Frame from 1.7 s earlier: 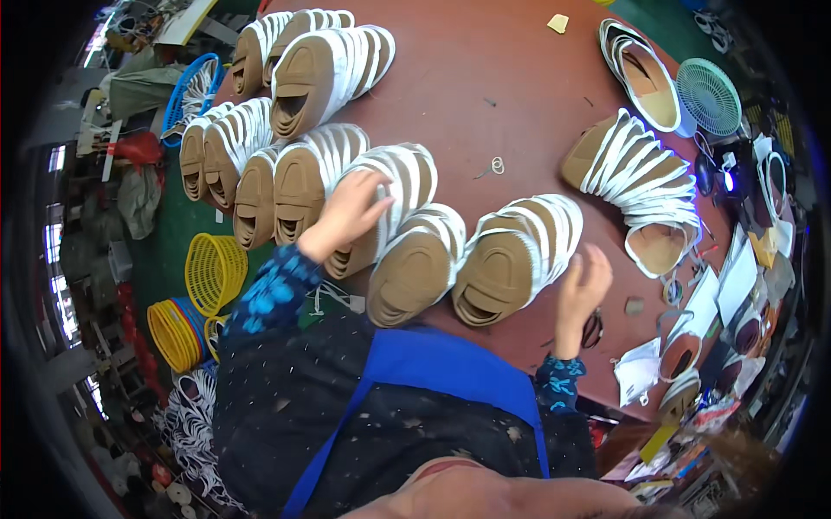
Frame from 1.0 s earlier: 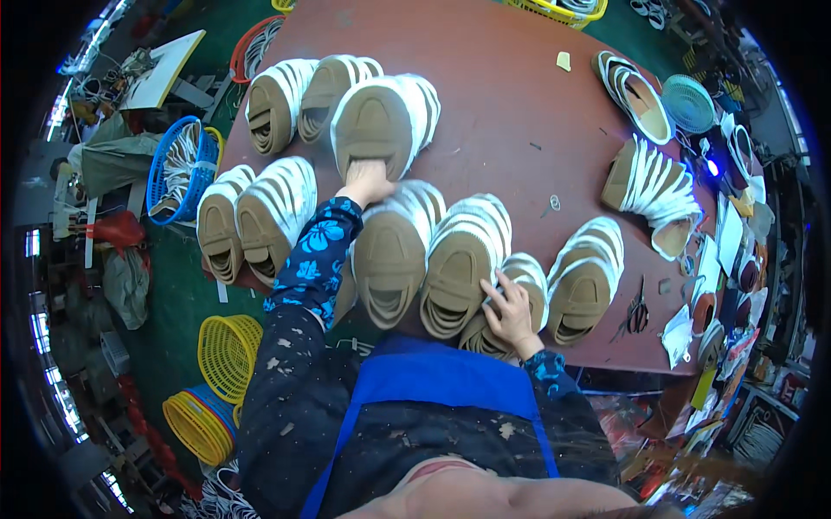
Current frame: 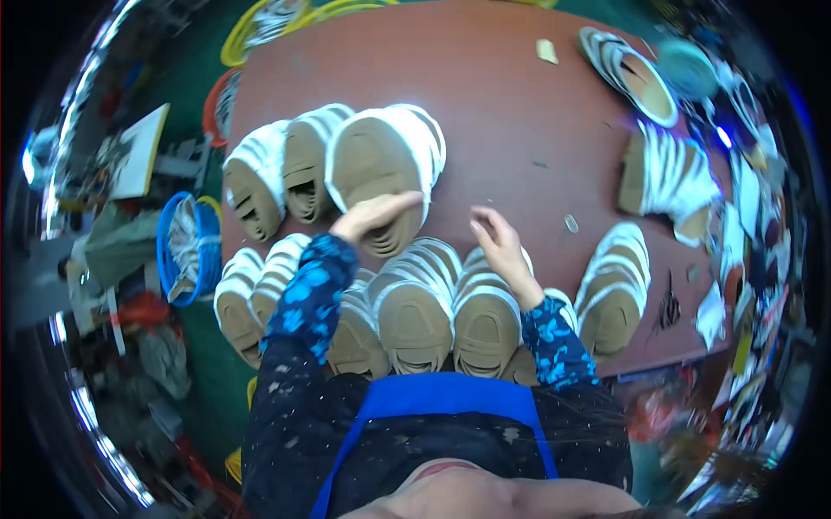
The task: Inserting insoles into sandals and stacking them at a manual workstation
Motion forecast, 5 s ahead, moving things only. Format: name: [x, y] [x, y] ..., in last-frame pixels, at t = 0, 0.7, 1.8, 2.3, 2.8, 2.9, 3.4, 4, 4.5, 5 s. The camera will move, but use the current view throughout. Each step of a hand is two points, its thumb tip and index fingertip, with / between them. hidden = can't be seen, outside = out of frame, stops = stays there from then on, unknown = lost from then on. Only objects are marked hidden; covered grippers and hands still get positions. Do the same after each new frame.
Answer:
stack of brown shoe uppers: [384, 171] [499, 203] [476, 192] [449, 193] [492, 183] [493, 179] [494, 159] [479, 139] [485, 168] [482, 183]
small stack of brown shoe uppers: [628, 75] hidden hidden hidden hidden hidden [615, 67] [406, 45] [440, 38] [440, 38]
brown shoe upper with white edging: hidden [524, 208] [509, 196] [521, 193] [602, 85] [640, 88] [637, 83] hidden hidden hidden
brown shoe upper with white edging: hidden hidden hidden hidden [513, 191] [515, 188] [512, 183] [502, 166] [509, 168] [550, 112]
left hand: [418, 195]/[411, 212] [453, 181]/[453, 154] [453, 169]/[470, 157] [453, 168]/[462, 157] [449, 185]/[466, 166] [451, 186]/[470, 167] [449, 192]/[467, 173] [450, 186]/[467, 162] [459, 172]/[473, 156] [449, 183]/[464, 167]
right hand: [475, 224]/[476, 210] [456, 230]/[470, 232] [564, 201]/[568, 198] [583, 198]/[584, 194] [644, 121]/[646, 116] [670, 124]/[673, 119] [602, 70]/[628, 66] [448, 44]/[435, 39] [549, 151]/[560, 151] [606, 126]/[605, 121]

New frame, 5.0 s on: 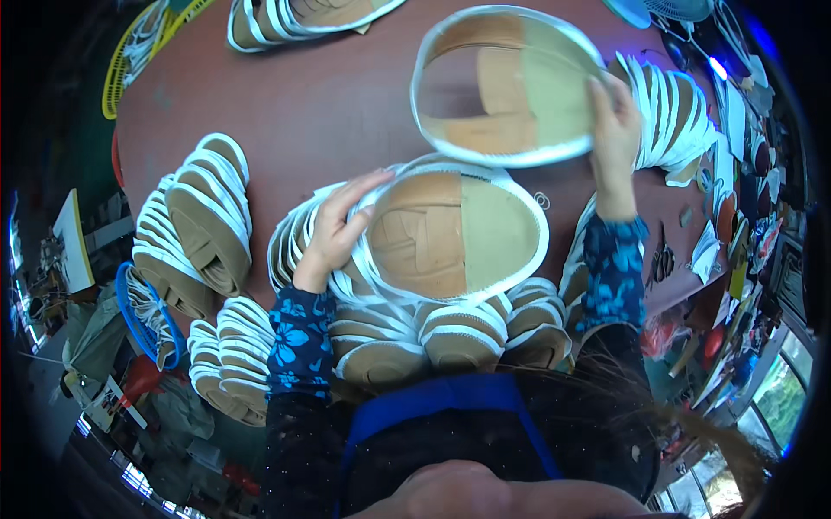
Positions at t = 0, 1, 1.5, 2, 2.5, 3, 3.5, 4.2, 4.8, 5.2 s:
stack of brown shoe uppers: [413, 237] [390, 239] [366, 248] [404, 237] [398, 238] [388, 236] [397, 227] [397, 230] stops
brown shoe upper with white edging: [509, 86] [462, 86] [462, 86] hidden hidden hidden hidden hidden hidden hidden
brown shoe upper with white edging: [454, 234] [552, 201] [497, 245] [477, 92] [450, 100] [450, 100] hidden hidden hidden hidden
brown shoe upper with white edging: hidden hidden hidden [445, 240] [446, 238] [549, 138] [460, 88] hidden hidden hidden
brown shoe upper with white edging: hidden hidden hidden hidden hidden [428, 225] [438, 220] [488, 75] [474, 88] hidden
brown shoe upper with white edging: hidden hidden hidden hidden hidden hidden hidden [427, 220] [429, 216] [478, 92]
left hand: [372, 212]/[388, 178] [379, 207]/[387, 177] [382, 209]/[391, 182] [379, 209]/[390, 182] [369, 199]/[386, 179] [375, 213]/[377, 167] [369, 212]/[378, 178] [368, 211]/[385, 182] [365, 194]/[376, 173] [370, 193]/[379, 172]
right hand: [591, 82]/[587, 73] [618, 172]/[616, 158] [568, 183]/[564, 171] [544, 89]/[545, 85] [527, 224]/[535, 237] [624, 155]/[627, 145] [539, 115]/[556, 109] [564, 90]/[569, 83] [492, 198]/[502, 190] [559, 89]/[566, 87]

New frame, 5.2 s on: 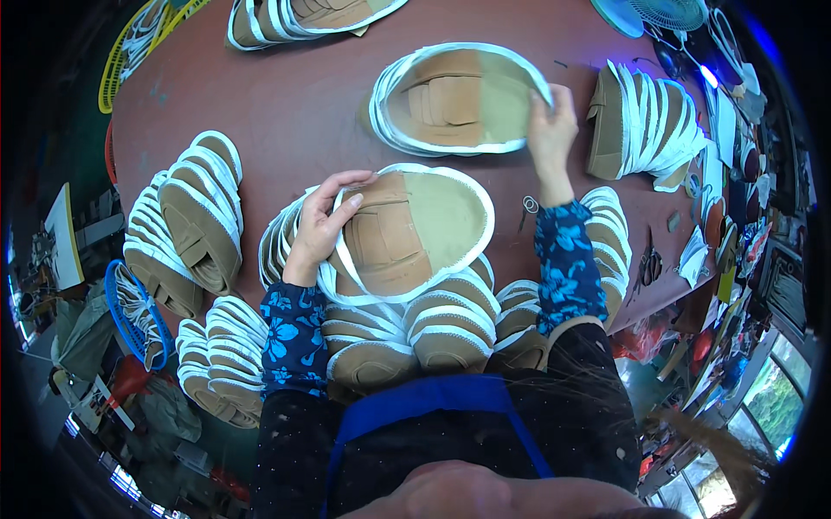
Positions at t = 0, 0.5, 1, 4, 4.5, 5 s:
stack of brown shoe uppers: [380, 236] [371, 234] [380, 235] [344, 251] [353, 237] [344, 240]
brown shoe upper with white edging: hidden hidden hidden [471, 191] [461, 103] [461, 103]
left hand: [359, 197]/[369, 176] [349, 184]/[366, 170] [345, 188]/[361, 173] [336, 212]/[332, 188] [301, 210]/[305, 195] [304, 214]/[305, 186]
right hand: [544, 95]/[551, 94] [472, 217]/[480, 207] [493, 197]/[500, 184] [555, 181]/[558, 167] [460, 188]/[481, 172] [446, 217]/[445, 205]

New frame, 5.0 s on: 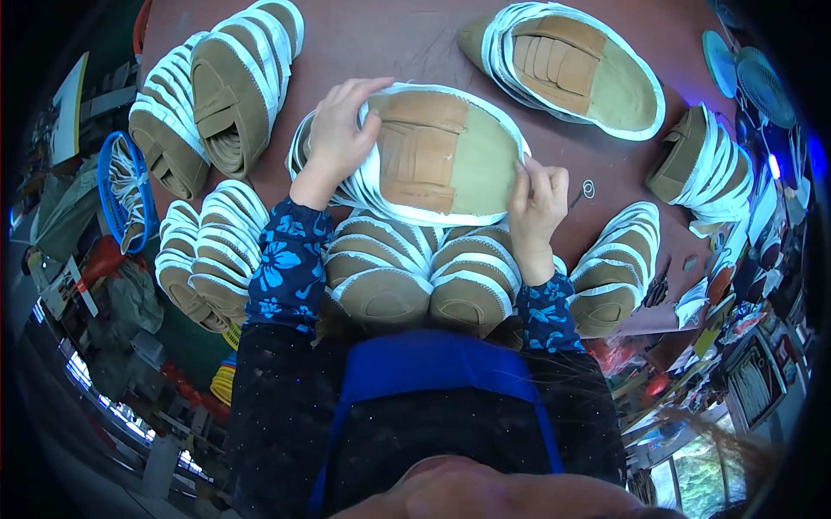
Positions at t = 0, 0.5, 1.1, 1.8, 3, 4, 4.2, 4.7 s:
stack of brown shoe uppers: [409, 153] [382, 161] [379, 138] [415, 161] [414, 164] [408, 157] [407, 159] [407, 164]
brown shoe upper with white edging: [444, 153] [491, 180] [482, 189] [553, 147] [572, 68] hidden hidden hidden
brown shoe upper with white edging: hidden hidden hidden [436, 160] [608, 5] hidden hidden hidden
brown shoe upper with white edging: hidden hidden hidden hidden [426, 164] [434, 157] [434, 158] [645, 106]
left hand: [373, 111]/[387, 81] [433, 126]/[448, 115] [433, 168]/[442, 154] [384, 121]/[401, 86] [338, 113]/[342, 102] [340, 109]/[344, 99] [338, 108]/[344, 98] [326, 114]/[335, 104]
right hand: [520, 170]/[525, 158] [586, 175]/[584, 170] [570, 168]/[568, 165] [654, 166]/[654, 159] [686, 30]/[683, 28] [505, 162]/[511, 143] [501, 161]/[509, 142] [698, 167]/[700, 153]

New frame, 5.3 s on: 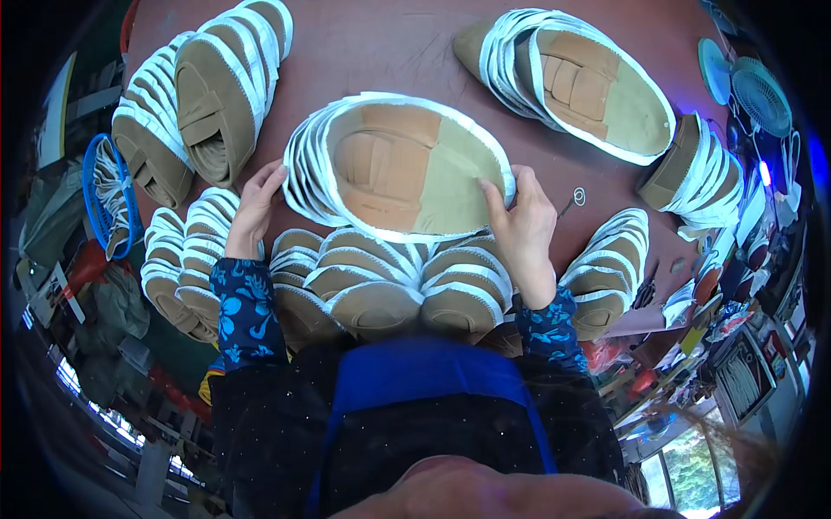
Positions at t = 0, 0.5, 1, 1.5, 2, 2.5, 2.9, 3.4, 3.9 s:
stack of brown shoe uppers: [393, 169] [394, 158] [389, 166] [378, 161] [389, 160] [399, 166] [404, 151] [398, 145] [340, 159]
brown shoe upper with white edging: [415, 169] [639, 110] [611, 101] hidden hidden hidden hidden hidden hidden
brown shoe upper with white edging: hidden [423, 161] [412, 169] [547, 120] [612, 102] [612, 102] hidden hidden hidden
brown shoe upper with white edging: hidden hidden hidden [408, 159] [420, 162] [430, 174] [650, 127] [619, 119] [619, 119]
brown shoe upper with white edging: hidden hidden hidden hidden hidden hidden [416, 152] [415, 150] [450, 141]
left hand: [280, 167]/[287, 158] [282, 161]/[298, 154] [278, 168]/[299, 158] [276, 168]/[304, 155] [283, 166]/[303, 159] [277, 164]/[301, 153] [291, 152]/[323, 147] [292, 148]/[315, 139] [290, 156]/[316, 149]
right hand: [490, 181]/[507, 176] [689, 154]/[694, 149] [485, 186]/[508, 187] [609, 167]/[606, 155] [481, 168]/[489, 163] [510, 184]/[521, 172] [702, 165]/[705, 156] [486, 170]/[499, 160] [526, 158]/[526, 143]

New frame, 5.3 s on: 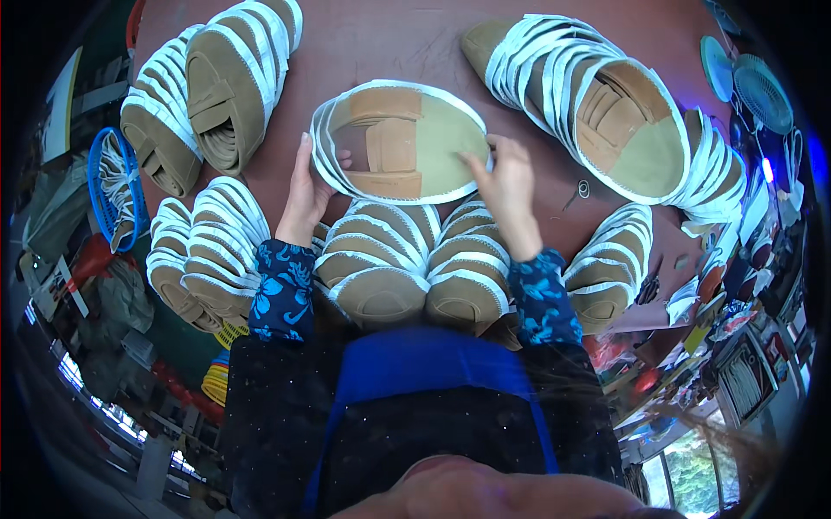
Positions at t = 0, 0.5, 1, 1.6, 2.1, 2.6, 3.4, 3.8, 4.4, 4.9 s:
stack of brown shoe uppers: [399, 143] [400, 146] [409, 149] [375, 152] [401, 140] [597, 248] [627, 115] hidden hidden hidden
stack of brown shoe uppers: [239, 80] [239, 80] [239, 80] [239, 80] [239, 80] [239, 80] [239, 80] [239, 80] [276, 115] [302, 162]
stack of brown shoe uppers: [582, 106] [582, 106] [582, 106] [582, 106] [582, 106] [582, 106] [607, 93] [569, 75] stops
left hand: [301, 139]/[335, 146] [302, 139]/[338, 139] [305, 139]/[338, 138] [302, 140]/[333, 140] [307, 140]/[338, 129] [474, 139]/[474, 127] [507, 59]/[496, 51] [269, 148]/[230, 130] [211, 150]/[235, 129] [225, 157]/[251, 149]
right hand: [483, 150]/[499, 140] [488, 158]/[502, 156] [496, 153]/[513, 145] [593, 184]/[602, 161] [413, 159]/[428, 142] [546, 239]/[546, 227] [568, 106]/[566, 86] [584, 127]/[603, 119] [411, 164]/[454, 124] [391, 147]/[410, 128]

